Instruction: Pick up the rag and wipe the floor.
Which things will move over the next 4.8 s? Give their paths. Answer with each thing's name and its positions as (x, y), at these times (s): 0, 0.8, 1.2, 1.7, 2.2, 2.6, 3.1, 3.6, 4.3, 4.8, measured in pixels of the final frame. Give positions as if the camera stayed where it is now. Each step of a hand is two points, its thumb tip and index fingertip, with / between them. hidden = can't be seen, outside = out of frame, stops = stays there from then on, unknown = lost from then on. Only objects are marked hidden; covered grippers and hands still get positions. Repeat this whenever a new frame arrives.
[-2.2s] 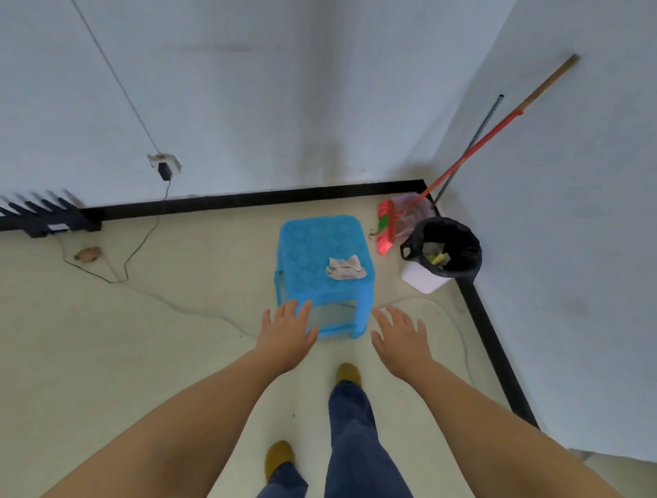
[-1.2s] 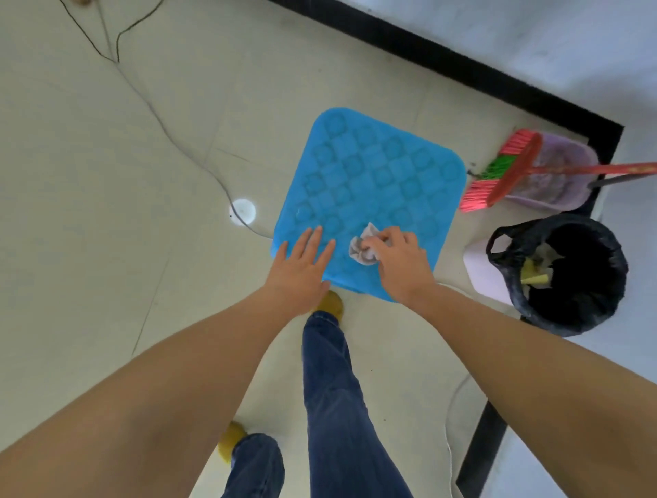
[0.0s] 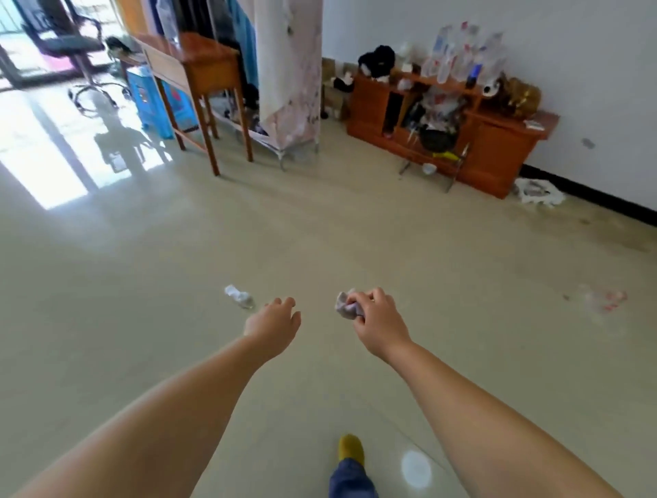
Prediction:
small pale lavender rag: (347, 305) (166, 214) (94, 177) (11, 143) outside outside outside outside outside outside
left hand: (297, 308)/(292, 301) (124, 231)/(117, 234) (37, 192)/(31, 197) outside outside outside outside outside outside outside
right hand: (360, 313)/(350, 302) (182, 211)/(167, 214) (110, 175)/(95, 177) (24, 139)/(8, 144) outside outside outside outside outside outside

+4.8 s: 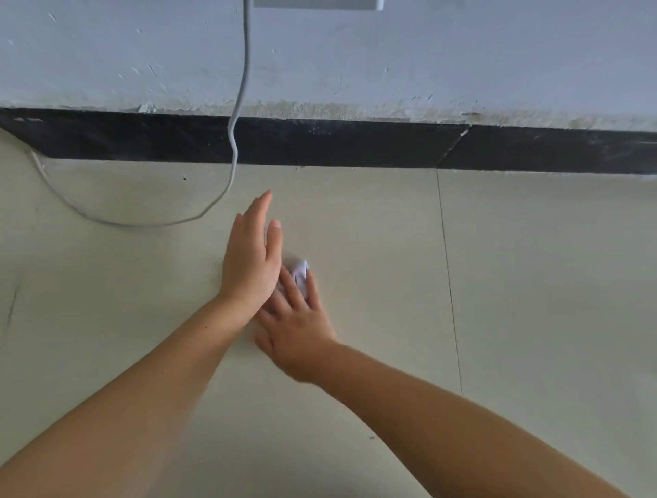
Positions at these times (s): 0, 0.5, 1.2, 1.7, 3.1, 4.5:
small pale lavender rag: (291, 279) (400, 191) (585, 329) (546, 349) (646, 279) (641, 259)
left hand: (271, 219)/(265, 192) (318, 226)/(317, 213) (372, 301)/(362, 269) stops
right hand: (256, 328)/(249, 289) (382, 206)/(382, 178) (546, 324)/(568, 303) (530, 371)/(525, 332) (611, 272)/(636, 266) (610, 247)/(626, 238)

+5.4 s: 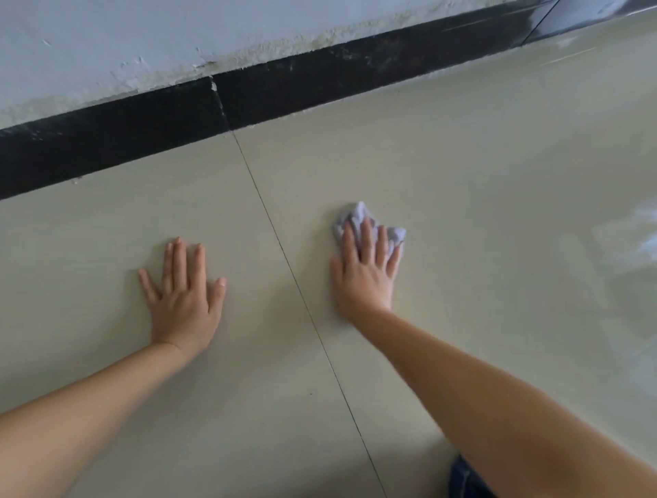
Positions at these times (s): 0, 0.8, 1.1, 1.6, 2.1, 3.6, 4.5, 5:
small pale lavender rag: (366, 229) (363, 276) (264, 379) (309, 291) (522, 201) (456, 117) (388, 234) (582, 183)
left hand: (222, 281)/(196, 252) (221, 281)/(199, 252) (236, 260)/(230, 225) (271, 264)/(257, 223) (322, 255)/(301, 226) (349, 276)/(309, 260) (332, 274)/(300, 258) (380, 270)/(354, 245)
right hand: (337, 256)/(350, 223) (335, 306)/(343, 275) (283, 416)/(259, 392) (286, 329)/(286, 293) (494, 203)/(505, 186) (427, 136)/(434, 113) (381, 272)/(368, 244) (561, 191)/(561, 170)

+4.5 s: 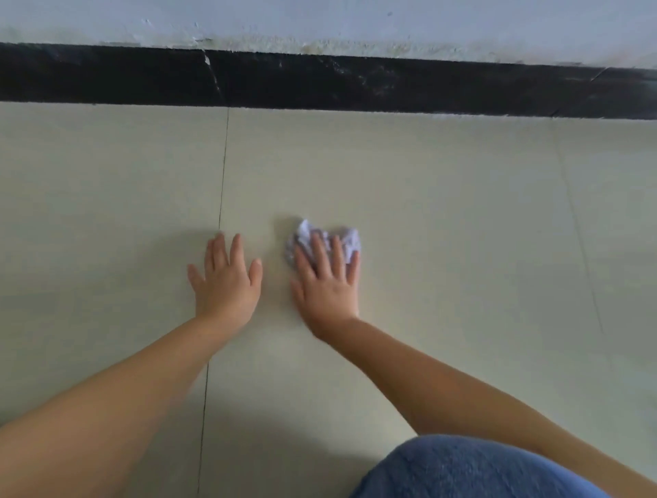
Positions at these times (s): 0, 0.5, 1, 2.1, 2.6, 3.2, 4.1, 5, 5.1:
small pale lavender rag: (323, 244) (557, 273) (331, 376) (571, 284) (526, 217) (369, 201) (486, 199) (492, 259) (542, 277)
left hand: (253, 258)/(234, 234) (302, 274)/(292, 244) (307, 269)/(294, 240) (347, 285)/(336, 250) (345, 286)/(325, 267) (368, 296)/(336, 267) (371, 292)/(346, 242) (351, 213)/(316, 167) (353, 220)/(316, 166)
right hand: (299, 276)/(303, 247) (529, 272)/(542, 252) (344, 409)/(328, 391) (535, 268)/(552, 262) (510, 239)/(505, 212) (380, 226)/(361, 215) (483, 230)/(471, 205) (473, 281)/(476, 248) (506, 275)/(521, 261)

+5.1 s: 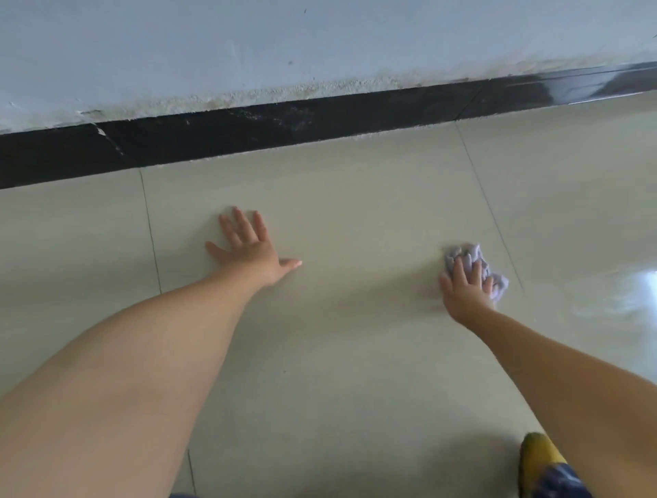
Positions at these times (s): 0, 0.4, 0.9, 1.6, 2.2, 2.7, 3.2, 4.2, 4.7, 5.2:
small pale lavender rag: (475, 270) (384, 326) (440, 262) (432, 361) (510, 276) (594, 235) (531, 169) (488, 141) (495, 133) (445, 214)
left hand: (301, 257)/(251, 210) (290, 251)/(251, 210) (413, 281)/(401, 254) (417, 260)/(402, 230) (433, 265)/(416, 235) (449, 261)/(418, 229) (454, 268)/(417, 230) (457, 274)/(410, 245) (455, 266)/(422, 226) (454, 269)/(419, 230)
right hand: (447, 275)/(456, 257) (403, 356)/(382, 340) (434, 303)/(417, 278) (438, 412)/(419, 383) (491, 302)/(487, 274) (557, 235)/(568, 222) (527, 189)/(515, 168) (467, 158)/(468, 139) (485, 153)/(479, 128) (455, 248)/(427, 230)

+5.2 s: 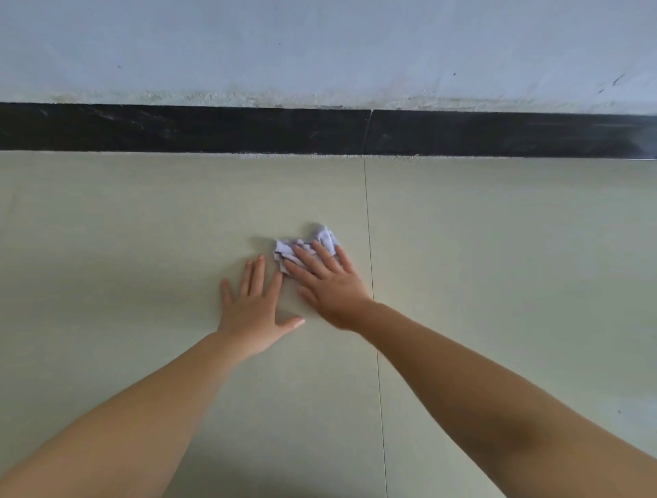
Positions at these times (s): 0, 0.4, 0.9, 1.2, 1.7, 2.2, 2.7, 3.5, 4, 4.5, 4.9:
small pale lavender rag: (306, 249) (511, 232) (416, 228) (412, 223) (556, 296) (359, 395) (335, 405) (437, 300) (430, 246) (615, 237) (413, 191)
left hand: (304, 314)/(278, 261) (303, 314)/(278, 259) (303, 314)/(276, 259) (293, 292)/(271, 255) (295, 294)/(283, 262) (351, 313)/(346, 283) (369, 318)/(357, 283) (378, 310)/(383, 271) (404, 342)/(382, 278) (404, 348)/(390, 274) (403, 344)/(390, 273)
right hand: (300, 289)/(290, 264) (468, 227)/(488, 218) (401, 260)/(395, 235) (381, 243)/(391, 216) (514, 292)/(532, 277) (367, 439)/(350, 408) (336, 468)/(326, 423) (433, 336)/(423, 309) (409, 280)/(404, 254) (574, 234)/(588, 225) (401, 214)/(395, 189)

